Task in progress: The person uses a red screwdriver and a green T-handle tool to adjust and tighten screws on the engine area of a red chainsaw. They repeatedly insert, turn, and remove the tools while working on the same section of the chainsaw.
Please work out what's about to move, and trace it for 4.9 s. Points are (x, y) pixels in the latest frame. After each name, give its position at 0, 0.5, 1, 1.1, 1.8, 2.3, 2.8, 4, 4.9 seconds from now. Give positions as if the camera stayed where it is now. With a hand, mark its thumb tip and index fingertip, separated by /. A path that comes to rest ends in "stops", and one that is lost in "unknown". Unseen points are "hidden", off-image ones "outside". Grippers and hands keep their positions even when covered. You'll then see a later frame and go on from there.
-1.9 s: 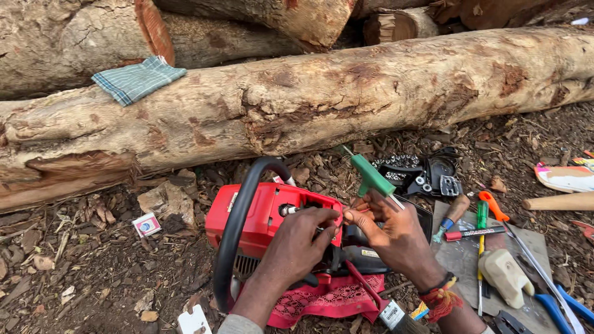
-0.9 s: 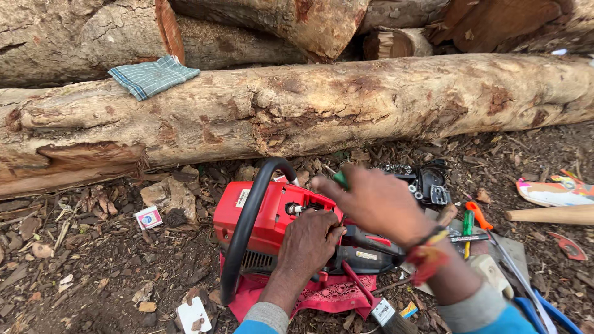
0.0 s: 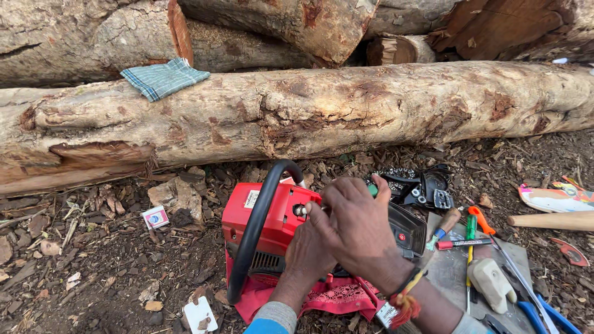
green T-handle tool: (372, 190) (371, 195) (373, 199) (372, 199) (377, 195) (360, 192) (353, 192) hidden (369, 197)
left hand: (349, 229)/(343, 210) (362, 222)/(353, 218) (362, 223)/(354, 221) (362, 224)/(356, 221) (359, 229)/(354, 226) (354, 222)/(348, 222) (359, 226)/(349, 222) (361, 230)/(353, 223) (360, 225)/(353, 220)
right hand: (312, 209)/(325, 200) (389, 227)/(374, 227) (406, 210)/(399, 221) (406, 193)/(397, 203) (378, 213)/(371, 222) (389, 212)/(389, 201) (343, 207)/(340, 179) (318, 189)/(329, 181) (389, 227)/(380, 226)

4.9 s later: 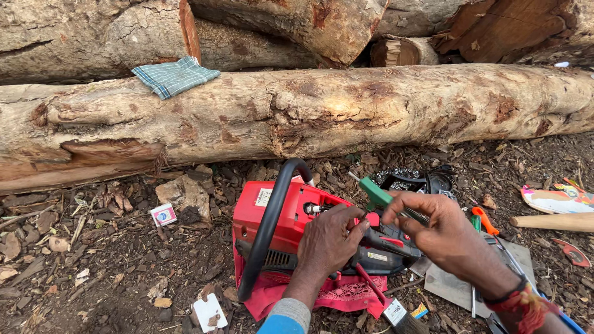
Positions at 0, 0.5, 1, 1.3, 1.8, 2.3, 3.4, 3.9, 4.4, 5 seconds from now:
green T-handle tool: (377, 196) (364, 189) (361, 187) (371, 189) (375, 191) (362, 197) (369, 194) (380, 200) (374, 191) (372, 191)
left hand: (368, 224)/(360, 219) (363, 215)/(358, 210) (366, 220)/(358, 214) (362, 220)/(355, 215) (363, 223)/(353, 221) (364, 221)/(348, 219) (367, 222)/(359, 211) (369, 221)/(364, 214) (366, 216)/(357, 215) (367, 223)/(358, 218)
right hand: (397, 226)/(389, 225) (377, 175)/(386, 183) (353, 209)/(335, 180) (376, 239)/(380, 223) (388, 220)/(380, 193) (369, 192)/(353, 181) (397, 223)/(386, 219) (381, 177)/(384, 184) (398, 213)/(400, 209) (415, 206)/(390, 194)

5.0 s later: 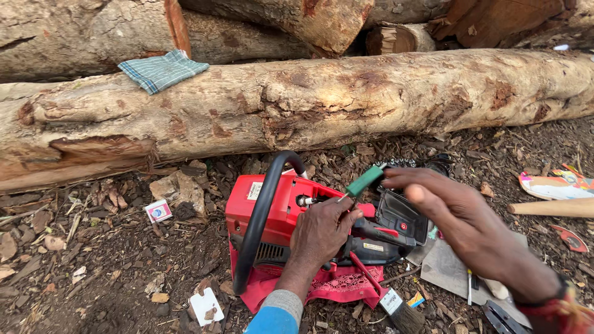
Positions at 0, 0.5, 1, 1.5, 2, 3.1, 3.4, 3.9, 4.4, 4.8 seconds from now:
green T-handle tool: (365, 182) (372, 183) (360, 191) (370, 189) (355, 185) (366, 182) (364, 197) (349, 186) (364, 178) (436, 183)
left hand: (361, 214)/(353, 210) (358, 216)/(350, 208) (362, 219)/(351, 213) (363, 217)/(353, 212) (361, 209)/(353, 203) (363, 217)/(351, 213) (363, 222)/(349, 220) (359, 210)/(346, 212) (358, 214)/(346, 214) (339, 230)/(343, 225)
right hand: (407, 195)/(382, 184) (371, 219)/(367, 213) (353, 168)/(354, 172) (409, 187)/(390, 187) (381, 195)/(342, 173) (396, 207)/(386, 212) (357, 166)/(355, 158) (411, 197)/(402, 198) (358, 226)/(353, 211) (400, 205)/(397, 208)

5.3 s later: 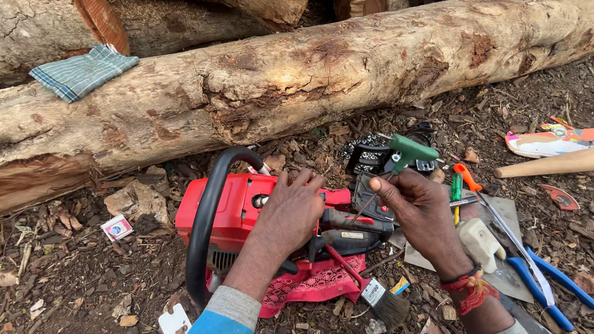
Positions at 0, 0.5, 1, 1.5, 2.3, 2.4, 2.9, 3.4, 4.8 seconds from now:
green T-handle tool: (411, 151) (416, 148) (463, 144) (365, 158) (303, 175) (301, 173) (306, 178) (319, 168) (294, 178)
left hand: (306, 214)/(307, 213) (309, 226)/(303, 216) (390, 195)/(383, 182) (323, 207)/(320, 200) (289, 259)/(286, 250) (275, 270)/(282, 265) (292, 273)/(292, 264) (316, 267)/(301, 230) (312, 223)/(309, 214)
right hand: (377, 187)/(383, 198) (379, 183)/(386, 196) (437, 177)/(444, 195) (334, 194)/(333, 176) (297, 182)/(289, 174) (294, 183)/(282, 174) (296, 189)/(284, 181) (307, 177)/(297, 167) (291, 181)/(313, 172)

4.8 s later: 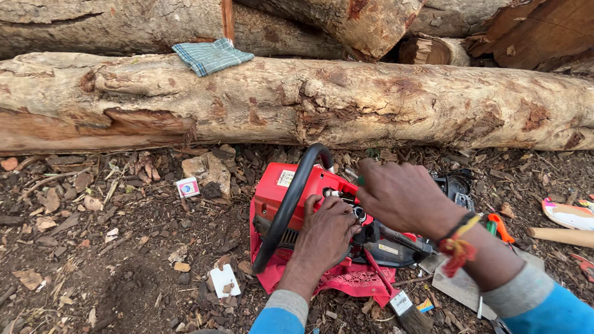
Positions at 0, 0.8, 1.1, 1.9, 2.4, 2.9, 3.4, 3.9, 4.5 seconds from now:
green T-handle tool: (360, 184) (356, 197) (377, 195) (378, 190) (376, 183) (366, 185) (368, 184) (369, 182) (376, 185)
left hand: (359, 228)/(357, 221) (359, 227)/(356, 214) (360, 224)/(362, 213) (368, 218)/(364, 214) (366, 213)/(362, 208) (365, 213)/(360, 208) (364, 214)/(358, 201) (367, 219)/(364, 213) (370, 219)/(366, 214)
right hand: (359, 185)/(376, 183) (336, 205)/(347, 194) (351, 207)/(406, 154) (403, 225)/(345, 172) (379, 204)/(361, 165) (351, 174)/(382, 201) (377, 214)/(365, 213) (381, 201)/(372, 188) (378, 195)/(371, 184)

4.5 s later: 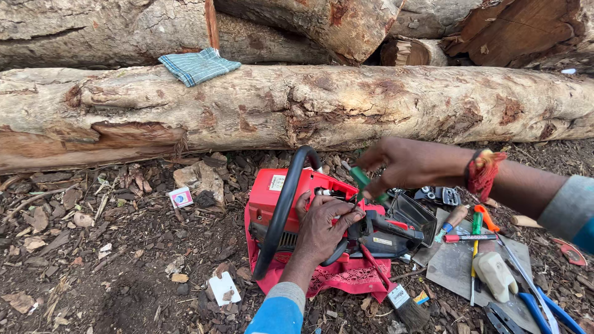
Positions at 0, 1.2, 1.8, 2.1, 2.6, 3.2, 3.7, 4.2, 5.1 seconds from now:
green T-handle tool: (366, 184) (365, 182) (374, 179) (369, 184) (366, 183) (364, 182) (369, 181) (374, 180) (351, 175)
right hand: (368, 194)/(361, 184) (362, 193)/(371, 181) (364, 219)/(360, 207) (350, 213)/(359, 185) (372, 211)/(348, 150) (385, 213)/(390, 206) (327, 176)/(354, 174) (352, 218)/(345, 197) (325, 186)/(339, 179)

